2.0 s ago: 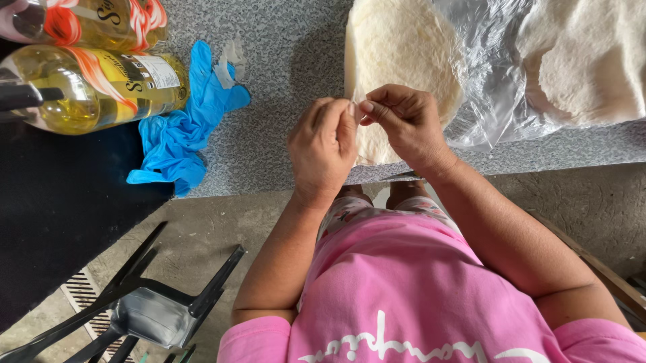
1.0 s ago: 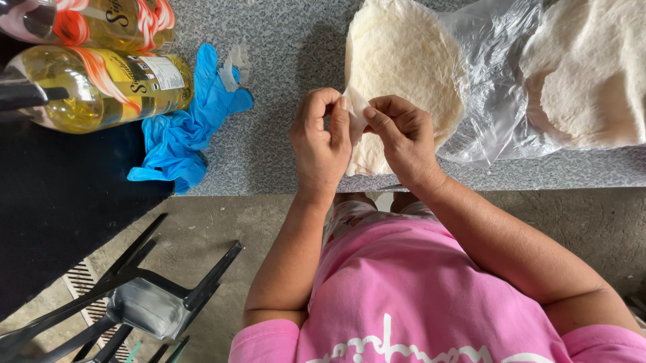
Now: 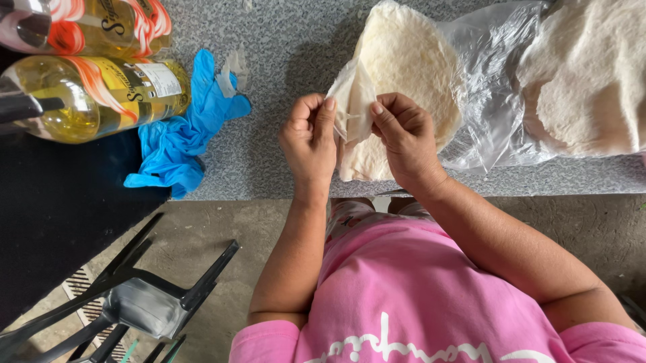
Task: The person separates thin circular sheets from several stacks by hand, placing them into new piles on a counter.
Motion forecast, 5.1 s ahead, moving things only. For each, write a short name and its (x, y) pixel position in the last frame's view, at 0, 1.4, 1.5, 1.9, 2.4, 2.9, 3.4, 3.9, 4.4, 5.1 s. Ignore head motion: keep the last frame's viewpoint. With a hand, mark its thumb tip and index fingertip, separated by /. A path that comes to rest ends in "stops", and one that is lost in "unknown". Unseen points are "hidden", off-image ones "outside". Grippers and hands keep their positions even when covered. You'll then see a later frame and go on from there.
thin round pastry sheet: hidden hidden hidden hidden hidden (397, 46) (394, 59) (388, 38) (381, 29) (372, 24)
stack of round pastry sheets: (399, 83) (388, 105) (389, 101) (402, 85) (401, 77) (396, 56) (389, 50) stops
left hand: (330, 98)/(332, 106) (321, 80)/(326, 88) (324, 85)/(328, 90) (351, 97)/(346, 97) (332, 128)/(343, 119) (409, 114)/(403, 106) (392, 155)/(388, 142) (412, 148)/(410, 123) (408, 137)/(393, 112) (380, 118)/(371, 100)
right hand: (377, 107)/(369, 110) (408, 123)/(412, 124) (402, 119)/(406, 116) (359, 139)/(379, 117) (354, 139)/(348, 132) (426, 135)/(418, 141) (388, 114)/(384, 109) (378, 94)/(374, 89) (391, 30)/(387, 28) (345, 82)/(341, 84)

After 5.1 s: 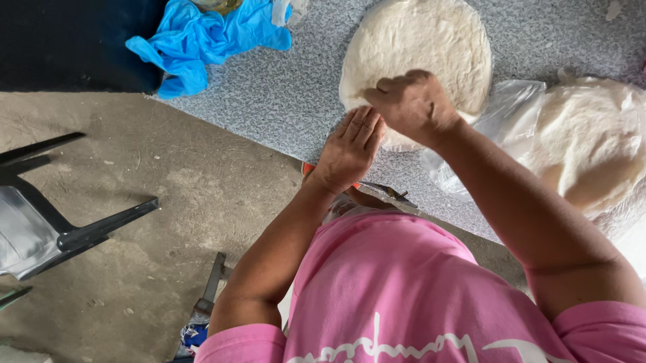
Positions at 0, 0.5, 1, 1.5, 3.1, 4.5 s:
thin round pastry sheet: (416, 55) (417, 53) (417, 45) (451, 40) hidden (609, 240)
thin torn round pastry sheet: hidden hidden hidden hidden (449, 87) (415, 127)
left hand: (383, 136)/(383, 117) (392, 140)/(378, 107) (395, 135)/(376, 100) (394, 133)/(375, 99) (403, 148)/(398, 113) (421, 190)/(418, 163)
right hand: (372, 91)/(367, 92) (397, 63)/(403, 76) (395, 29)/(401, 35) outside unknown

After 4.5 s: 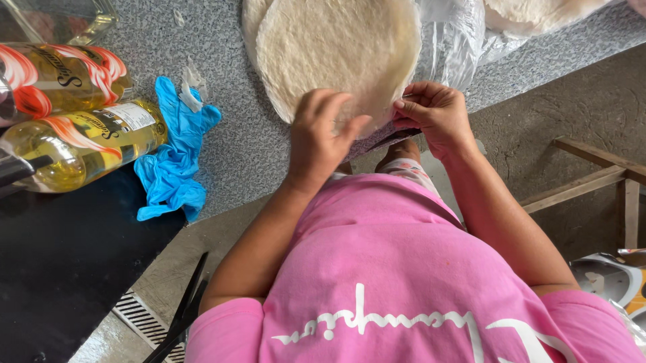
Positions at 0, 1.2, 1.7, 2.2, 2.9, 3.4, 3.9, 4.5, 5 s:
thin torn round pastry sheet: (338, 58) (361, 52) (341, 51) (334, 53) (341, 63) (335, 64) (333, 62) (330, 67) (344, 37)
left hand: (367, 116)/(346, 96) (363, 58)/(355, 75) (358, 83)/(361, 80) (353, 68)/(348, 69) (347, 81)/(345, 84) (315, 77)/(311, 75) (311, 71)/(315, 71) (293, 57)/(293, 49) (338, 149)/(341, 145)
right hand: (400, 102)/(402, 91) (395, 66)/(392, 67) (356, 63)/(365, 46) (360, 60)/(367, 62) (352, 53)/(358, 48) (345, 38)/(345, 36) (338, 80)/(351, 60) (348, 78)/(359, 65) (365, 87)/(362, 87)

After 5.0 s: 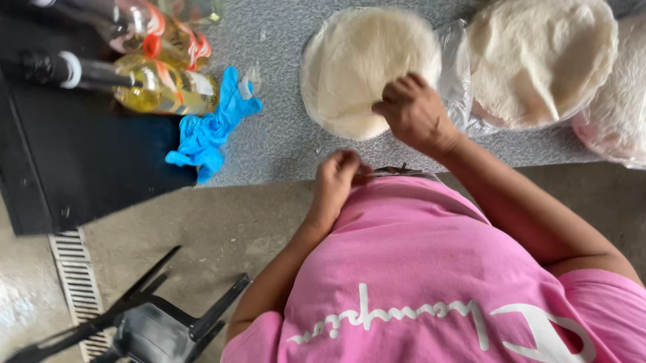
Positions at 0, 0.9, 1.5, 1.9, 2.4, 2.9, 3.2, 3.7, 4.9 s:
thin torn round pastry sheet: (368, 73) (402, 94) (411, 77) (410, 79) (401, 74) (401, 76) (394, 82) (392, 71) (362, 76)
left hand: (351, 147)/(352, 147) (400, 99)/(394, 97) (415, 73)/(406, 77) (404, 80)/(397, 81) (412, 69)/(404, 73) (394, 72)/(390, 75) (385, 69)/(382, 73) (382, 69)/(380, 71) (386, 57)/(374, 65)
right hand: (377, 108)/(375, 108) (430, 106)/(426, 103) (429, 97)/(429, 94) (433, 80)/(429, 80) (419, 91)/(418, 95) (418, 83)/(419, 77) (420, 85)/(421, 82) (404, 90)/(413, 77) (398, 85)/(406, 50)

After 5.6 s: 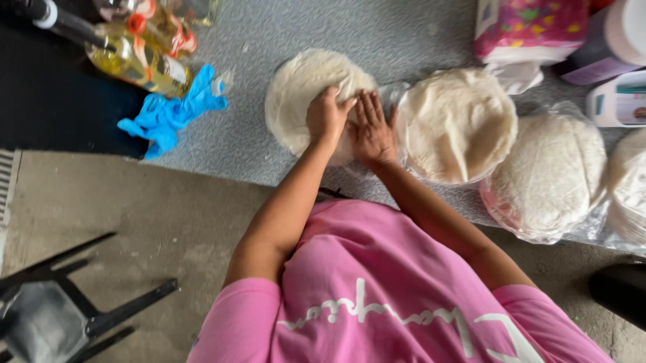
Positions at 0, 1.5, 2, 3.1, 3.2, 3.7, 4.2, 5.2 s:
thin torn round pastry sheet: (318, 106) (301, 108) (279, 130) (220, 106) (216, 107) (211, 69) (215, 74) (405, 50)
left hand: (351, 97)/(334, 92) (286, 110)/(283, 120) (248, 126)/(245, 138) (178, 83)/(166, 84) (174, 81)/(162, 81) (192, 36)/(176, 30) (213, 24)/(195, 18) (370, 23)/(371, 6)
right hand: (350, 121)/(359, 93) (352, 112)/(363, 85) (353, 112)/(363, 87) (356, 114)/(365, 87) (356, 115)/(363, 89) (300, 119)/(293, 104) (276, 77)/(280, 71) (458, 28)/(461, 19)

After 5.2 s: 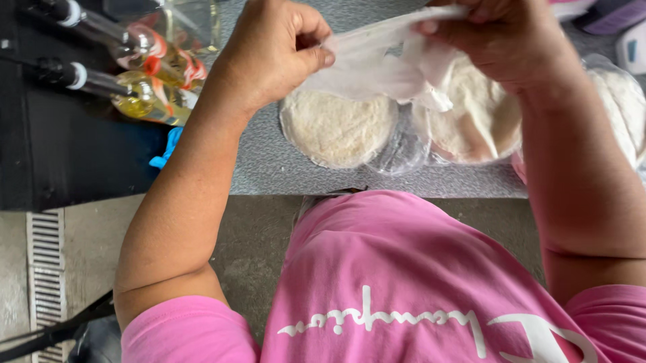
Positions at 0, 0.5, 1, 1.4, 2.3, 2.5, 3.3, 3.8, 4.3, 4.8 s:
thin torn round pastry sheet: (389, 58) (520, 55) (537, 47) (470, 105) (471, 123) stops
stack of round pastry sheets: (338, 119) (338, 119) (338, 119) (338, 119) (338, 119) (338, 119) (346, 112) (345, 106) (333, 109) (334, 111)
right hand: (428, 38)/(429, 28) (610, 39)/(605, 35) unknown

